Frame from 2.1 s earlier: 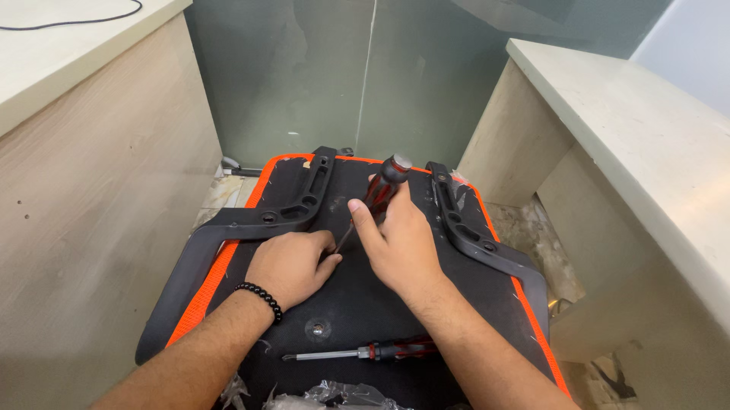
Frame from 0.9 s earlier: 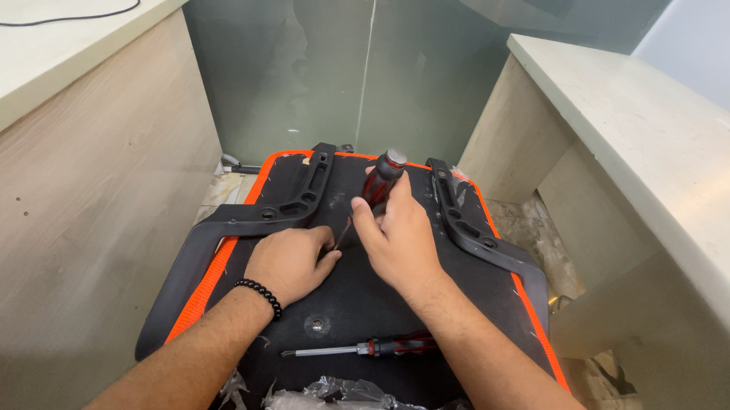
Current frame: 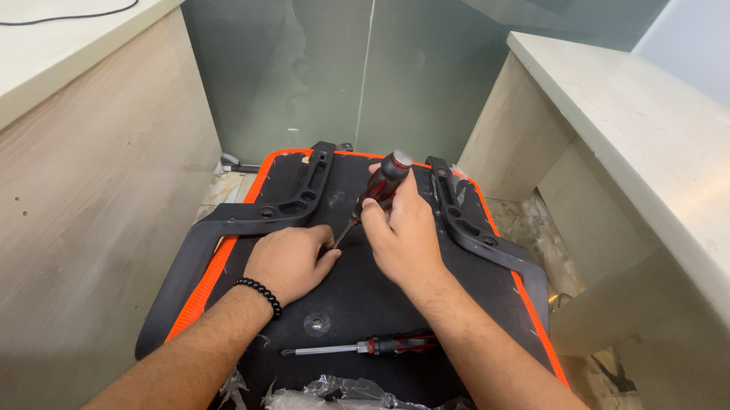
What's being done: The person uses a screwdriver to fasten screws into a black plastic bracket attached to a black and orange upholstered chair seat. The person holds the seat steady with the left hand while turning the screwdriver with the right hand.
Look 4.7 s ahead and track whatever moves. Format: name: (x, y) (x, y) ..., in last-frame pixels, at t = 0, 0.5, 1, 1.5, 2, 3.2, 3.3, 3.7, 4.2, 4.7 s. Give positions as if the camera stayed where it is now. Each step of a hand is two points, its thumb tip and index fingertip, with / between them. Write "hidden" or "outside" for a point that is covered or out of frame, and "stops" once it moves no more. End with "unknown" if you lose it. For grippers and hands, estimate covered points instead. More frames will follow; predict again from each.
right hand: (369, 198)/(376, 169) (370, 198)/(381, 172) (358, 197)/(381, 176) (363, 195)/(383, 175) (373, 196)/(381, 165) (360, 196)/(386, 176) (361, 191)/(387, 179) (367, 187)/(390, 173) (375, 197)/(385, 170) (379, 205)/(384, 172)

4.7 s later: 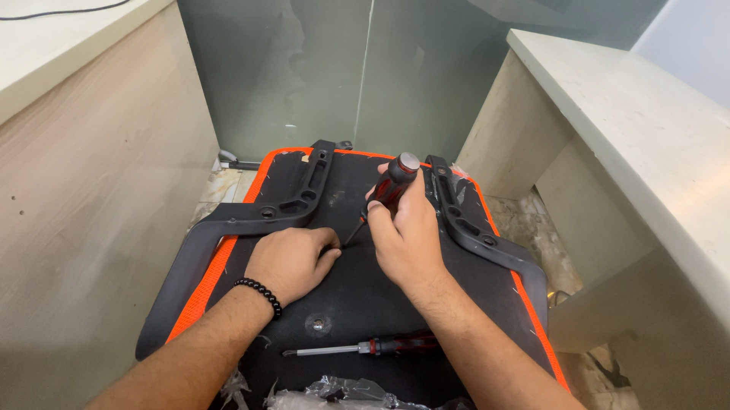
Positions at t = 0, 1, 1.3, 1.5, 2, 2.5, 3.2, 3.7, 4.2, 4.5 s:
right hand: (380, 205)/(385, 172) (363, 196)/(380, 178) (363, 197)/(377, 179) (358, 198)/(378, 174) (366, 193)/(386, 174) (368, 199)/(381, 173) (375, 208)/(380, 171) (360, 198)/(382, 176) (360, 198)/(379, 175) (366, 209)/(378, 174)

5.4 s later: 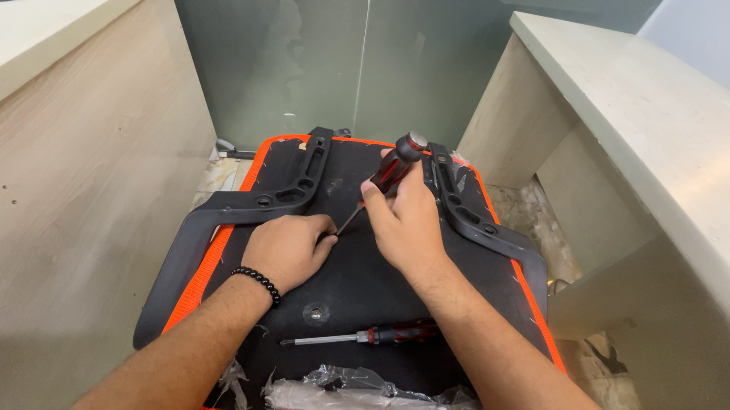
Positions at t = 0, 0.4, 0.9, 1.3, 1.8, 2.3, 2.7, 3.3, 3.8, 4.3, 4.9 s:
red and black screwdriver: (386, 175) (389, 175) (389, 175) (389, 177) (395, 173) (387, 155) (383, 157) (391, 165) (396, 166) (397, 160) (400, 152)
small dark screw: (334, 235) (334, 234) (335, 234) (334, 236) hidden hidden hidden (305, 183) (315, 187) (323, 177) (327, 185)
left hand: (335, 239)/(330, 235) (334, 239)/(329, 236) (334, 240)/(329, 236) (334, 241)/(329, 238) (300, 217)/(307, 201) (309, 200)/(320, 197) (305, 177)/(302, 177) (305, 189)/(304, 179) (316, 192)/(315, 185) (321, 181)/(320, 177) (327, 192)/(324, 185)
right hand: (367, 183)/(387, 153) (368, 181)/(395, 160) (380, 179)/(391, 155) (374, 181)/(390, 162) (383, 176)/(400, 157) (374, 159)/(389, 143) (371, 160)/(384, 146) (380, 168)/(394, 150) (383, 170)/(398, 152) (387, 163)/(403, 146) (394, 155)/(411, 139)

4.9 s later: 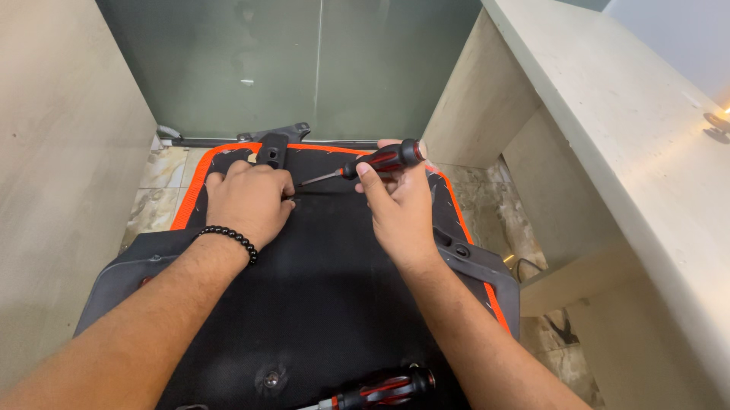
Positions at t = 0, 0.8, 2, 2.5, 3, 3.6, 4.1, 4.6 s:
red and black screwdriver: (370, 164) (369, 163) (347, 146) (343, 139) (324, 134) (329, 137) (337, 135) (336, 138)
right hand: (362, 168)/(382, 147) (360, 168)/(377, 144) (332, 153)/(351, 128) (329, 145)/(352, 120) (313, 135)/(326, 106) (320, 145)/(342, 127) (324, 138)/(347, 125) (334, 146)/(344, 106)

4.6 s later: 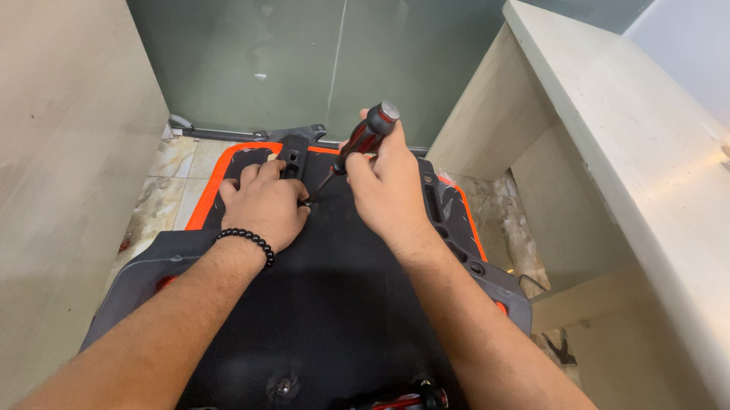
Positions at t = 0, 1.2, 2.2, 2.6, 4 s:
right hand: (355, 153)/(367, 114) (356, 157)/(375, 120) (355, 142)/(377, 115) (353, 144)/(379, 118) (355, 147)/(384, 125)

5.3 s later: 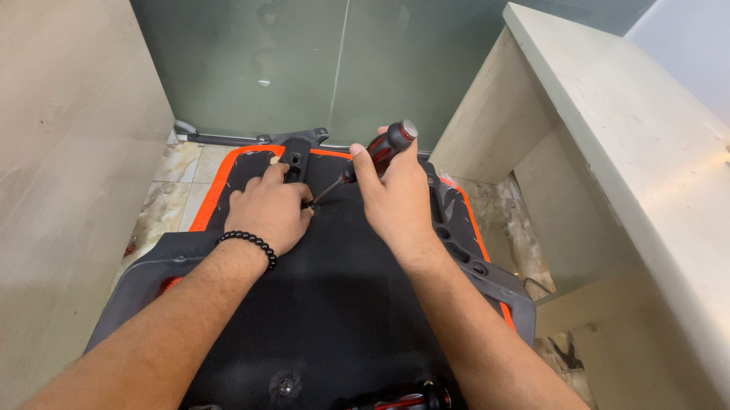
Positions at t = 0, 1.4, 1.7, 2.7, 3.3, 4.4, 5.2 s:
right hand: (359, 151)/(387, 134) (362, 159)/(378, 137) (359, 155)/(383, 137) (373, 163)/(383, 136) (360, 150)/(390, 128) (368, 161)/(384, 143) (375, 156)/(381, 129)

